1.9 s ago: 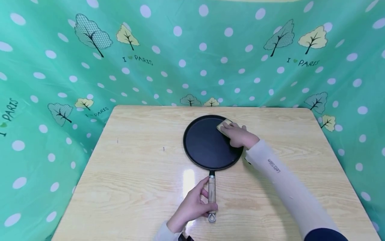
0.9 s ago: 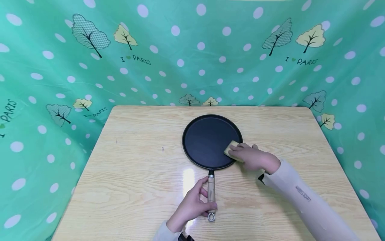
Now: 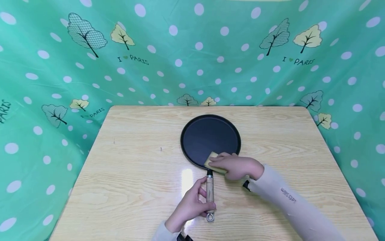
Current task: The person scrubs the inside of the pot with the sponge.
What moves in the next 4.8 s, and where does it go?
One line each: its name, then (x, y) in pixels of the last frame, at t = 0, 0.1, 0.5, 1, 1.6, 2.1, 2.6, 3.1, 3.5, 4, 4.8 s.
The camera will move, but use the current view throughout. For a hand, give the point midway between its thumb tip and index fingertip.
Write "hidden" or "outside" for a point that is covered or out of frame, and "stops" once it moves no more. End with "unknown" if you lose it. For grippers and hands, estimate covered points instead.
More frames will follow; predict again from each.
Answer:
yellow sponge: (215, 163) (212, 162) (202, 159) (194, 151) (190, 137) (198, 130) (206, 124) (223, 127) (229, 140) (226, 157) (198, 156)
right hand: (218, 169) (214, 169) (202, 166) (193, 158) (187, 142) unknown

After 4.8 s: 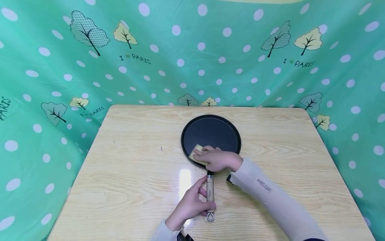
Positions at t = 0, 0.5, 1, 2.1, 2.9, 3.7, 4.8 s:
yellow sponge: (199, 155) (191, 141) (194, 131) (221, 133) (216, 156) (194, 146) (210, 124)
right hand: (198, 161) (191, 147) (192, 137) (219, 137) (217, 163) (192, 152) (207, 128)

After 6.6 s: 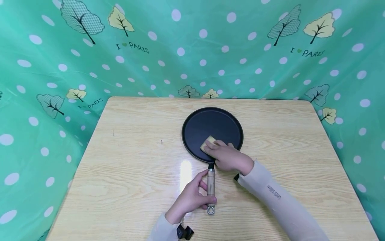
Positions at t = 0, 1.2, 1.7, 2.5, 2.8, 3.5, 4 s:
yellow sponge: (211, 147) (218, 124) (226, 134) (217, 147) (209, 142) (207, 130) (217, 138)
right hand: (208, 153) (215, 129) (224, 139) (216, 153) (207, 149) (205, 137) (214, 144)

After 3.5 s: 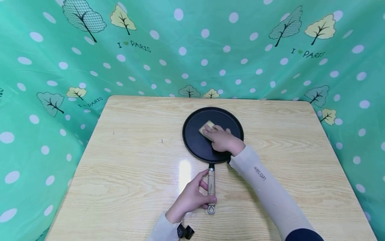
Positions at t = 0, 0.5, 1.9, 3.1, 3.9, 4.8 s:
yellow sponge: (208, 130) (218, 137) (216, 130) (207, 143) (194, 128) (210, 117)
right hand: (206, 136) (215, 144) (215, 134) (206, 149) (191, 134) (205, 121)

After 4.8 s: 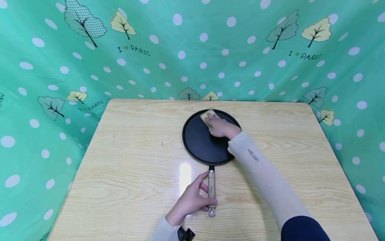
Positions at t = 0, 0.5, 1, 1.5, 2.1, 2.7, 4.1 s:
yellow sponge: (209, 119) (222, 123) (222, 136) (211, 144) (193, 136) (199, 122) (226, 131)
right hand: (205, 123) (220, 128) (220, 142) (209, 152) (188, 143) (194, 127) (222, 135)

